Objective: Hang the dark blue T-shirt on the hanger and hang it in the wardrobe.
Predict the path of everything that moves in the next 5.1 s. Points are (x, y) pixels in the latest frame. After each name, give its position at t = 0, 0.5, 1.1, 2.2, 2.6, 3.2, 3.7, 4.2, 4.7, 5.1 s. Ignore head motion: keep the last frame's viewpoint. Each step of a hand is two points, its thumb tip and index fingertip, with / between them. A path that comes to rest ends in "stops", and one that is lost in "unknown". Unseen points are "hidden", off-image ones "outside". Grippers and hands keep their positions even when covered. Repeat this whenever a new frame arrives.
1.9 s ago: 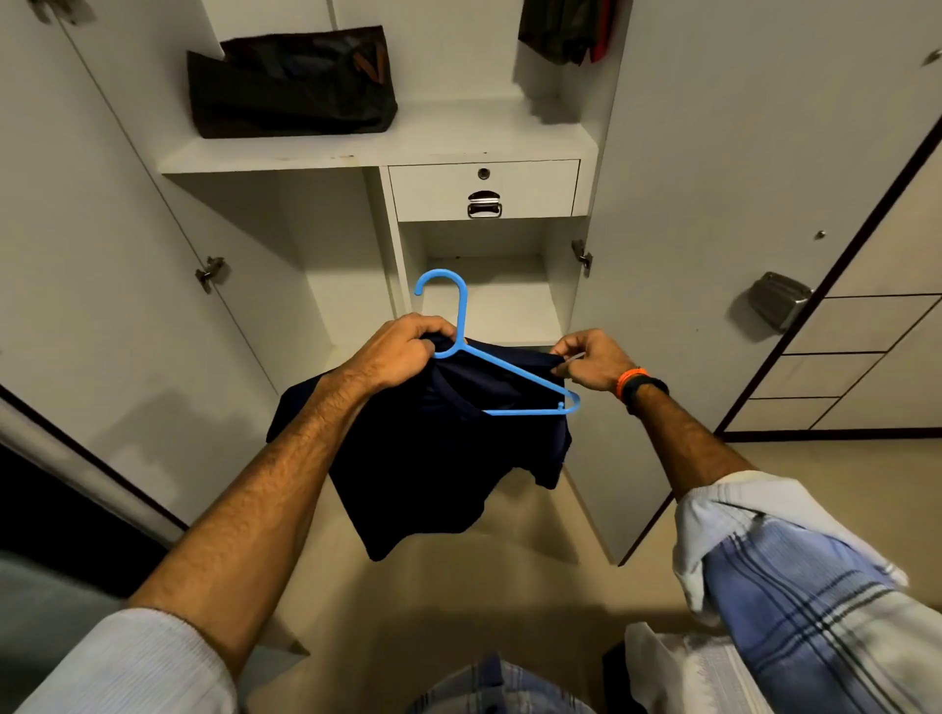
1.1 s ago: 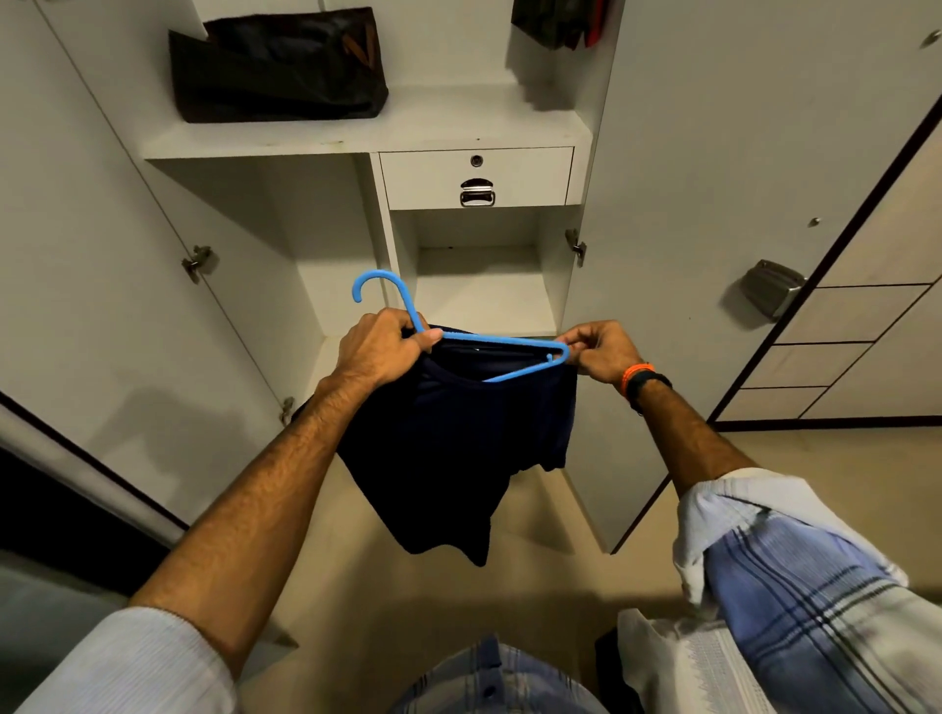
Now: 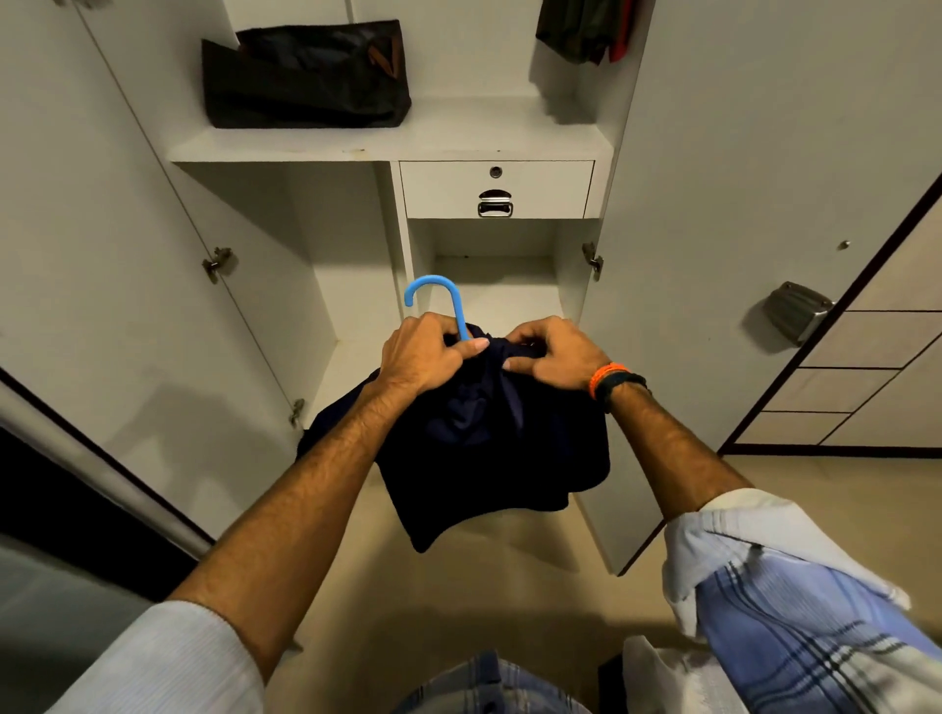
dark blue T-shirt: (478, 434) (483, 434) (485, 443) (450, 436) (471, 445) (489, 450) (503, 439) (500, 432) (486, 455) (472, 444)
blue plastic hanger: (462, 330) (489, 334) (495, 336) (450, 326) (471, 326) (507, 329) (541, 330) (536, 326) (509, 332) (487, 321)
left hand: (487, 339)/(468, 341) (448, 329)/(432, 345) (471, 346)/(464, 337) (423, 320)/(419, 326) (443, 319)/(440, 324) (423, 348)/(422, 342) (404, 354)/(404, 359) (396, 341)/(396, 345) (465, 331)/(463, 334) (439, 326)/(443, 336)
right hand: (512, 361)/(502, 351) (529, 348)/(527, 340) (541, 348)/(537, 340) (598, 348)/(578, 339) (517, 329)/(519, 326) (517, 326)/(517, 324) (536, 326)/(539, 330) (534, 321)/(535, 328) (506, 327)/(509, 330) (535, 331)/(537, 327)

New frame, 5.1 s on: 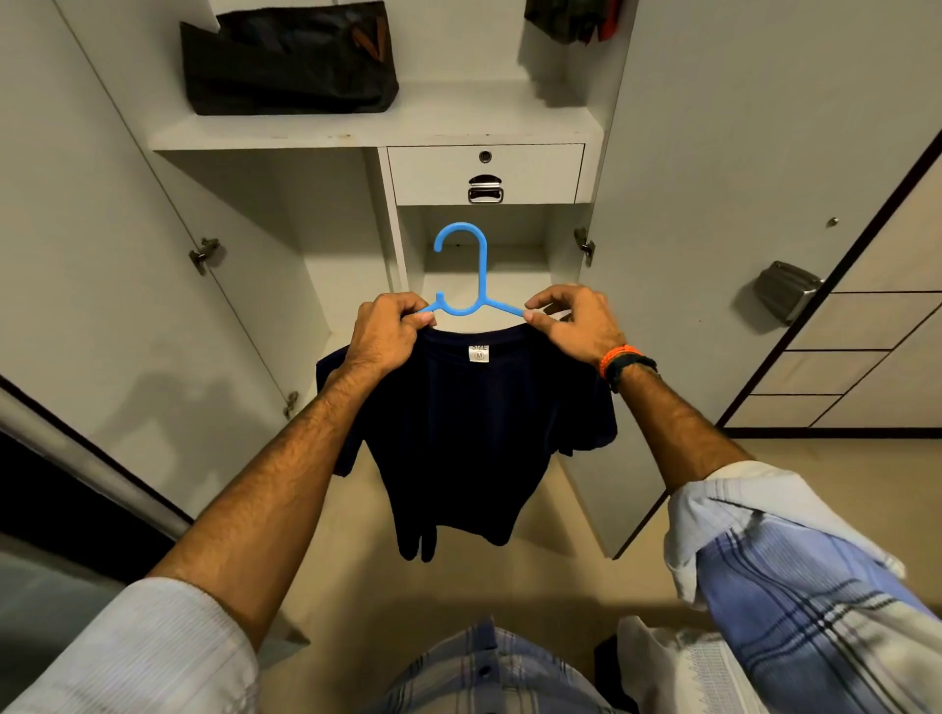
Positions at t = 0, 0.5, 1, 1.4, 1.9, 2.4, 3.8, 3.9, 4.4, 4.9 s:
dark blue T-shirt: (464, 427) (462, 414) (471, 419) (475, 423) (468, 424) (458, 407) (480, 33) (488, 6) outside outside
blue plastic hanger: (477, 303) (461, 300) (477, 307) (492, 301) (491, 303) (471, 276) outside outside outside outside
left hand: (428, 309)/(432, 319) (415, 308)/(417, 314) (432, 313)/(436, 319) (411, 314)/(411, 312) (447, 308)/(446, 320) (426, 289)/(415, 277) outside outside outside outside
right hand: (525, 313)/(527, 309) (524, 312)/(525, 301) (498, 314)/(502, 308) (517, 306)/(515, 304) (511, 311)/(509, 307) (499, 281)/(498, 288) outside outside outside outside

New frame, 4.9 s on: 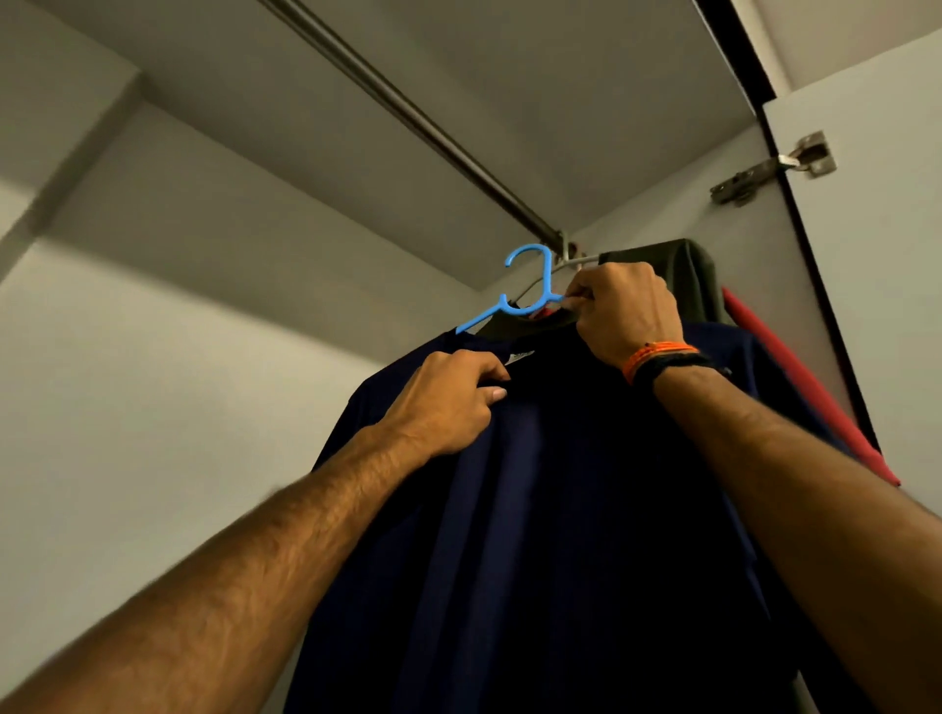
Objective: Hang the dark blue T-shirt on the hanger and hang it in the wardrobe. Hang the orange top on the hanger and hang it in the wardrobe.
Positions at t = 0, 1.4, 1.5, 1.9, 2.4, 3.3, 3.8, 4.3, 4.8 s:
dark blue T-shirt: (552, 537) (566, 427) (570, 434) (583, 434) (585, 445) (571, 522) (571, 522) hidden hidden
blue plastic hanger: (537, 302) (541, 252) (542, 258) (547, 259) (556, 266) (556, 249) hidden hidden hidden
left hand: (500, 390)/(509, 382) (519, 321)/(525, 310) (521, 325)/(527, 315) (522, 333)/(504, 305) (544, 347)/(526, 336) (622, 554)/(560, 484) unknown
right hand: (569, 296)/(571, 293) (563, 245)/(564, 240) (575, 254)/(569, 248) (586, 257)/(566, 241) (575, 286)/(573, 255) (655, 545)/(668, 492) unknown

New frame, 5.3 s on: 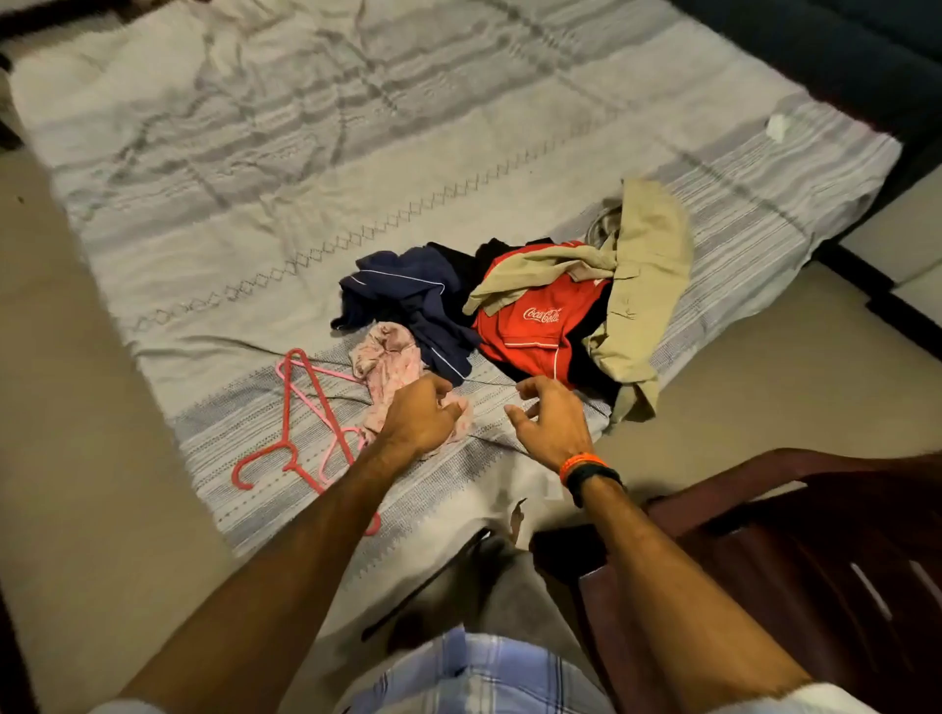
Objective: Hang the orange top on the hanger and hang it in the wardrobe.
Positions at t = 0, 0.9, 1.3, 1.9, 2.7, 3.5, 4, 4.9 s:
orange polo top: (537, 324) (537, 293) (550, 281) (509, 278) (480, 283) (458, 302) (402, 380) outside
left hand: (462, 405)/(448, 390) (517, 320)/(507, 333) (526, 299)/(519, 292) (496, 234)/(505, 234) (425, 231)/(448, 187) (421, 195)/(391, 188) (229, 234)/(231, 201) unknown
right hand: (508, 409)/(518, 393) (539, 315)/(541, 319) (540, 296)/(542, 307) (529, 217)/(517, 221) (497, 194)/(479, 185) (448, 234)/(477, 199) (319, 296)/(311, 263) outside

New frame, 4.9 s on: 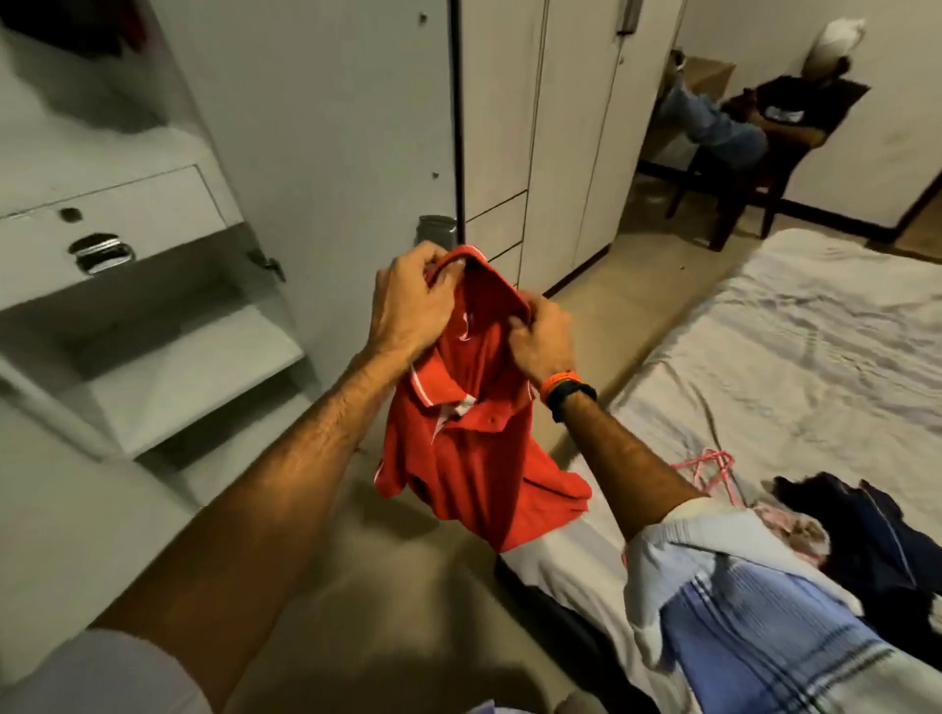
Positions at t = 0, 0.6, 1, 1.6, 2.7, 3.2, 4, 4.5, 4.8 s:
orange polo top: (471, 420) (395, 433) (399, 469) (466, 482) (580, 485) (570, 490) (573, 471) (506, 446) (428, 447)
red plastic hanger: (706, 471) (706, 471) (706, 471) (706, 471) (706, 471) (684, 430) (723, 399) (659, 366) (560, 363)
left hand: (459, 259)/(454, 272) (328, 350)/(330, 358) (346, 346)/(353, 382) (484, 374)/(481, 407) (628, 469)/(608, 456) (620, 466)/(605, 472) (578, 415)/(569, 440) (472, 389)/(463, 394) (383, 366)/(383, 369)
right hand: (510, 322)/(502, 310) (410, 314)/(440, 330) (411, 350)/(432, 357) (532, 402)/(542, 405) (658, 489)/(662, 485) (645, 485)/(653, 471) (655, 447)/(659, 453) (592, 394)/(592, 397) (521, 372)/(521, 373)

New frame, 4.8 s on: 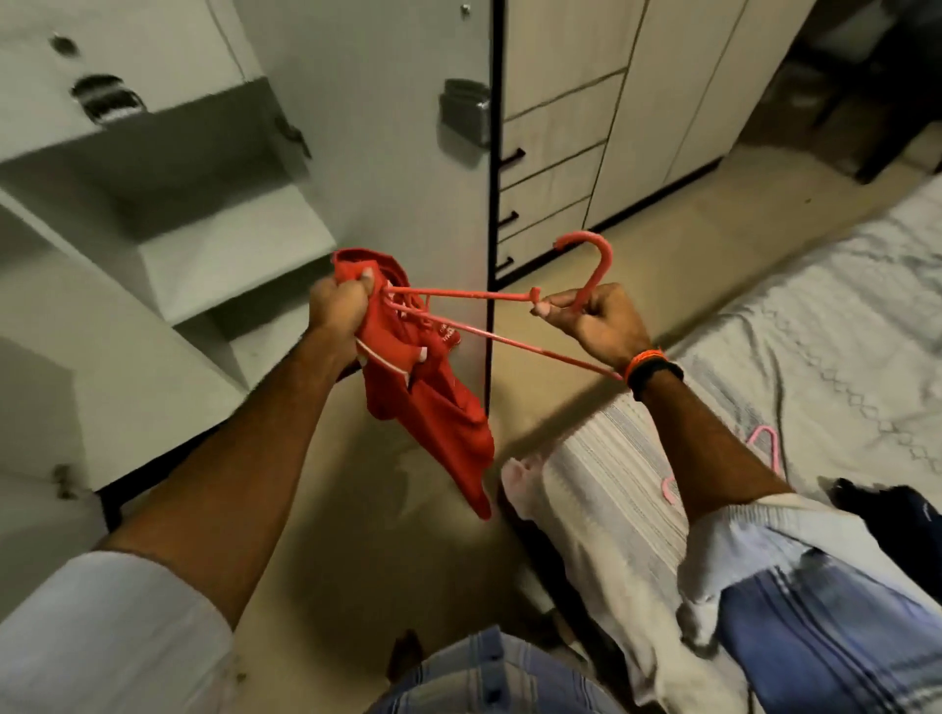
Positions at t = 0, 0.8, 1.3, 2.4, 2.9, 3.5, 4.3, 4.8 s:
orange polo top: (415, 375) (184, 410) (180, 446) (89, 507) (166, 467) (193, 468) (203, 451) (195, 451)
red plastic hanger: (548, 324) (283, 292) (233, 283) (146, 330) (89, 349) (114, 344) (92, 338) (92, 332)
left hand: (374, 274)/(375, 277) (223, 201)/(211, 224) (193, 249)/(203, 221) (85, 326)/(89, 304) (52, 357)/(40, 299) (71, 349)/(121, 312) (88, 329)/(85, 333) (78, 311)/(49, 337)
right hand: (536, 309)/(539, 310) (241, 283)/(255, 282) (211, 276)/(204, 286) (183, 371)/(201, 355) (184, 295)/(219, 301) (272, 256)/(249, 258) (276, 260)/(249, 267) (279, 242)/(249, 239)

